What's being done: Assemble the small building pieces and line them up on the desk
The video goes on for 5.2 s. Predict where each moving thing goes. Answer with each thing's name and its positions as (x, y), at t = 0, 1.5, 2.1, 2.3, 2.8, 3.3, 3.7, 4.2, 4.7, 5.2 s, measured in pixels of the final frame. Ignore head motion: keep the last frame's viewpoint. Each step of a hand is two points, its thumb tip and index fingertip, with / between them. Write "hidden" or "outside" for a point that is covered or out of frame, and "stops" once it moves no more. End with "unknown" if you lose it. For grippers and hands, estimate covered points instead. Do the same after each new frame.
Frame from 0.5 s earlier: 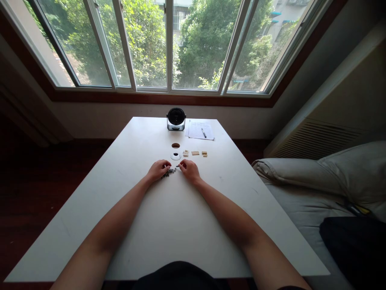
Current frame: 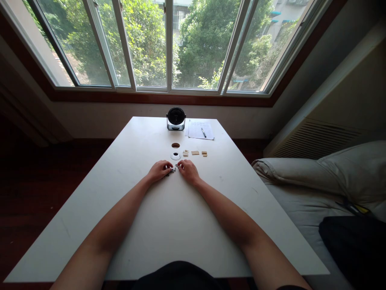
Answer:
small grey building piece: (177, 166) (190, 157) (184, 160) (177, 164) (176, 164) (176, 164) (176, 164) (176, 164) (177, 163) (180, 161)
left hand: (171, 169)/(173, 168) (185, 183)/(186, 179) (177, 168)/(178, 169) (175, 165)/(175, 166) stops
right hand: (179, 167)/(178, 166) (191, 158)/(189, 158) (185, 160)/(184, 162) (179, 163)/(179, 166) (177, 166)/(178, 165) (177, 166)/(178, 165) (178, 165)/(179, 164) (178, 165)/(178, 164) (179, 164)/(179, 163) (183, 161)/(182, 162)

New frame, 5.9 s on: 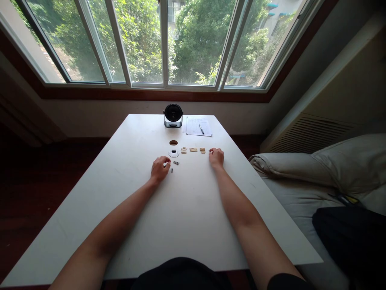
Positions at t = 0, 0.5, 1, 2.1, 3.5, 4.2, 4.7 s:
small grey building piece: (172, 170) (172, 170) (172, 170) (174, 162) stops
right hand: (211, 153)/(210, 152) (202, 152)/(198, 151) (175, 171)/(171, 170) (176, 163)/(176, 163) stops

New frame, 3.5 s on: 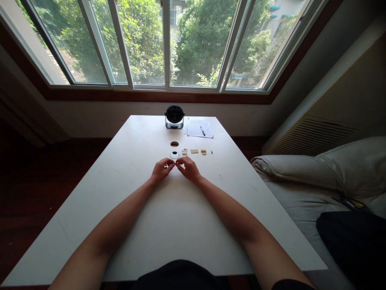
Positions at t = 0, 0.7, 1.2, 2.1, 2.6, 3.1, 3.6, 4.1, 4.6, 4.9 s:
small grey building piece: (176, 163) (175, 163) (176, 164) (175, 163) (176, 163) (202, 146) (216, 152) stops
left hand: (174, 165)/(175, 164) (174, 164)/(175, 164) (174, 164)/(176, 165) (174, 164)/(175, 165) (174, 164)/(175, 165) (173, 163)/(174, 163) (173, 164)/(174, 164) (172, 163)/(174, 163) (161, 157)/(166, 158) (156, 155)/(163, 157)
right hand: (178, 165)/(177, 164) (177, 165)/(177, 164) (178, 164)/(177, 165) (178, 164)/(177, 165) (178, 165)/(177, 164) (203, 148)/(203, 148) (217, 153)/(218, 154) (217, 153)/(215, 153) (207, 151)/(204, 151) (176, 168)/(173, 167)

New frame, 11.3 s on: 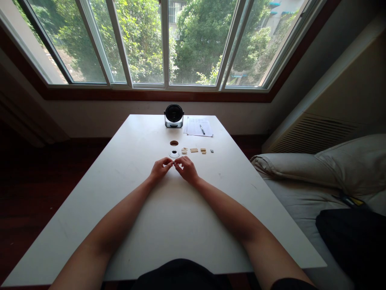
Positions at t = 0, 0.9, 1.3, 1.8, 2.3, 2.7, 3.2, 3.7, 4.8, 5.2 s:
small dark grey building piece: (174, 163) (175, 163) (173, 163) (173, 163) (175, 162) (174, 163) (174, 163) (174, 162) (192, 150) (213, 149)
right hand: (176, 164)/(175, 164) (176, 164)/(175, 164) (175, 164)/(175, 166) (176, 164)/(175, 165) (178, 163)/(175, 164) (176, 164)/(176, 164) (176, 164)/(175, 164) (175, 163)/(175, 165) (194, 152)/(194, 152) (215, 150)/(215, 151)

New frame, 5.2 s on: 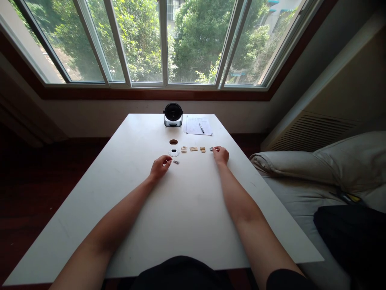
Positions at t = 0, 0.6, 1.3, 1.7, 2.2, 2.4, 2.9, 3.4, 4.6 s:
tiny dark grey brick: hidden hidden (164, 172) (164, 172) (164, 172) (164, 172) (164, 172) (165, 174) (171, 167)
left hand: (172, 162)/(173, 161) (171, 162)/(173, 161) (165, 158)/(166, 158) (165, 158)/(167, 158) (166, 158)/(167, 159) (166, 158)/(167, 159) (155, 153)/(158, 154) (155, 153)/(157, 155) (161, 155)/(163, 157)
right hand: (215, 149)/(215, 149) (215, 150)/(215, 150) (210, 150)/(208, 147) (211, 152)/(208, 148) (213, 151)/(210, 148) (213, 151)/(210, 148) (181, 160)/(179, 160) (167, 177)/(166, 176) (172, 167)/(173, 168)

